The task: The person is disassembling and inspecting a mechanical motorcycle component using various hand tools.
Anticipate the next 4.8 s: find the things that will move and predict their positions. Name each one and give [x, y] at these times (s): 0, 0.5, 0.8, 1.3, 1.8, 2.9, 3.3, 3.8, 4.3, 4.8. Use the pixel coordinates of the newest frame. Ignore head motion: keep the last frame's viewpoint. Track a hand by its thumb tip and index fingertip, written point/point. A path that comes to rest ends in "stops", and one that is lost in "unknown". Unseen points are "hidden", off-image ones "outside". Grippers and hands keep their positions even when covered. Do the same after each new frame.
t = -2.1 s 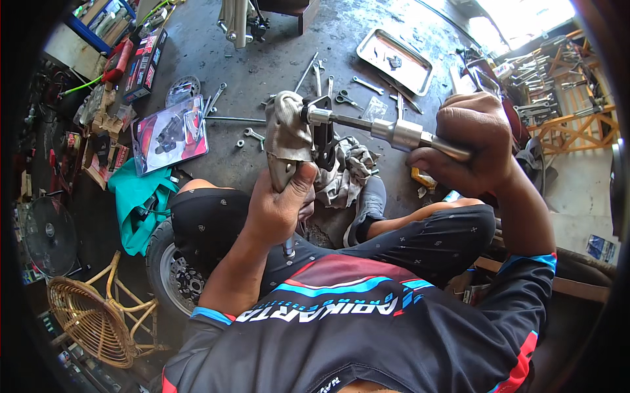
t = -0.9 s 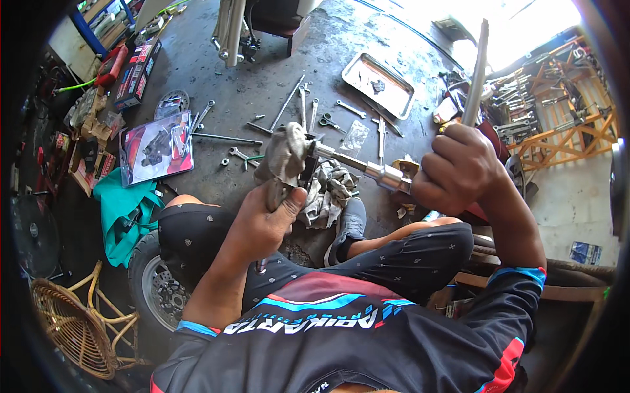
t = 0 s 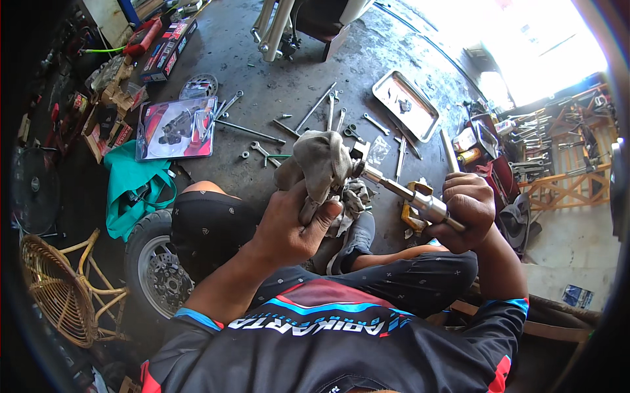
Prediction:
L-shaped steel socket wrench handle: [457, 187] [448, 199] [444, 194] [474, 200] [493, 208] [436, 296] [430, 299] [434, 288] [427, 254] [427, 275]
chrome socket with long hex bit: [399, 191] [402, 207] [402, 194] [404, 166] [436, 177] [391, 254] [388, 259] [385, 247] [365, 220] [368, 231]
locking pliers clamping a rag-wrapped black bracket: [320, 175] [324, 181] [328, 176] [324, 163] [335, 183] [344, 216] [343, 218] [337, 214] [325, 205] [334, 206]
left hand: [338, 206]/[331, 187] [340, 214]/[334, 196] [342, 209]/[335, 192] [341, 192]/[338, 204] [327, 184]/[344, 218] [361, 250]/[357, 240] [359, 252]/[357, 241] [353, 243]/[347, 247] [345, 225]/[342, 222] [357, 234]/[350, 231]
right hand: [421, 232]/[454, 219] [422, 247]/[445, 231] [418, 234]/[443, 221] [461, 232]/[453, 188] [463, 245]/[490, 193] [434, 323]/[432, 298] [430, 327]/[425, 305] [427, 302]/[427, 282] [424, 262]/[430, 242] [431, 287]/[426, 265]

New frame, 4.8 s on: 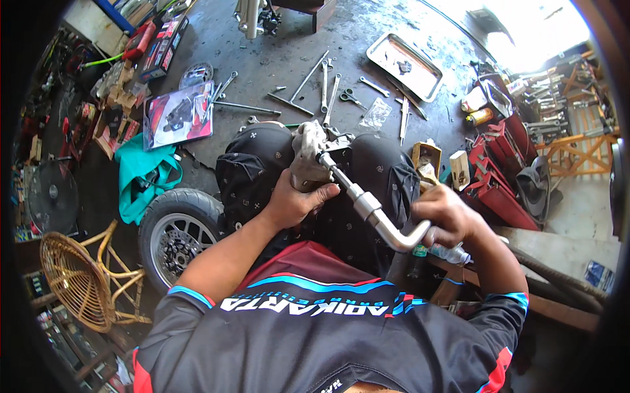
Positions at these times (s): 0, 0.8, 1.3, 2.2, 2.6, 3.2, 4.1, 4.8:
L-shaped steel socket wrench handle: [418, 234] [391, 247] [388, 250] [386, 206] [407, 123] [386, 155] [379, 152] [379, 152]
chrome socket with long hex bit: [346, 184] [335, 172] [333, 173] [358, 158] [381, 109] [364, 109] [351, 109] [351, 109]
locking pliers clamping a rag-wrapped black bracket: [310, 160] [317, 157] [316, 159] [320, 152] [335, 138] [329, 155] [344, 138] [349, 139]
left hand: [336, 188]/[331, 187] [342, 191]/[337, 174] [341, 190]/[333, 174] [338, 175]/[337, 166] [334, 163]/[333, 140] [331, 167]/[321, 156] [355, 136]/[351, 124] [345, 153]/[346, 142]
right hand: [421, 248]/[419, 224] [403, 250]/[418, 244] [399, 250]/[408, 247] [386, 228]/[387, 175] [407, 125]/[402, 111] [365, 137]/[370, 141] [344, 141]/[345, 137] [354, 151]/[361, 146]

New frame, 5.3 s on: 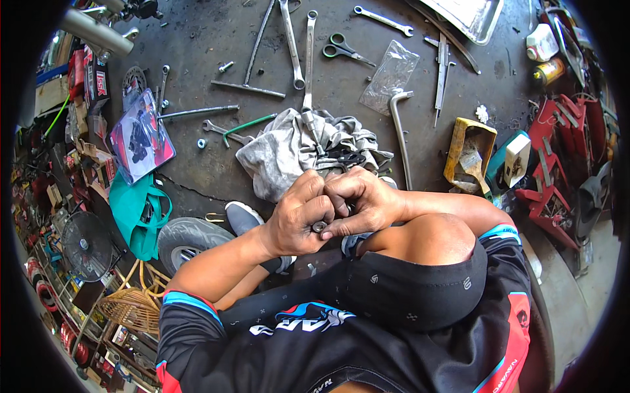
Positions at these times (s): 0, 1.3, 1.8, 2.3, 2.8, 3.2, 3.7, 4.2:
locking pliers clamping a rag-wrapped black bracket: [327, 201] [323, 203] [332, 197] [338, 197] [338, 194] [339, 190] [342, 189] [346, 187]
left hand: [334, 226]/[324, 220] [322, 234]/[316, 232] [342, 233]/[326, 223] [347, 237]/[346, 224] [355, 246]/[337, 230] [354, 235]/[333, 228] [356, 237]/[335, 230] [358, 236]/[339, 227]
right hand: [329, 238]/[351, 213] [339, 242]/[344, 227] [334, 234]/[352, 216] [353, 233]/[366, 216] [348, 225]/[370, 207] [346, 224]/[368, 208] [348, 230]/[371, 210] [351, 228]/[375, 206]

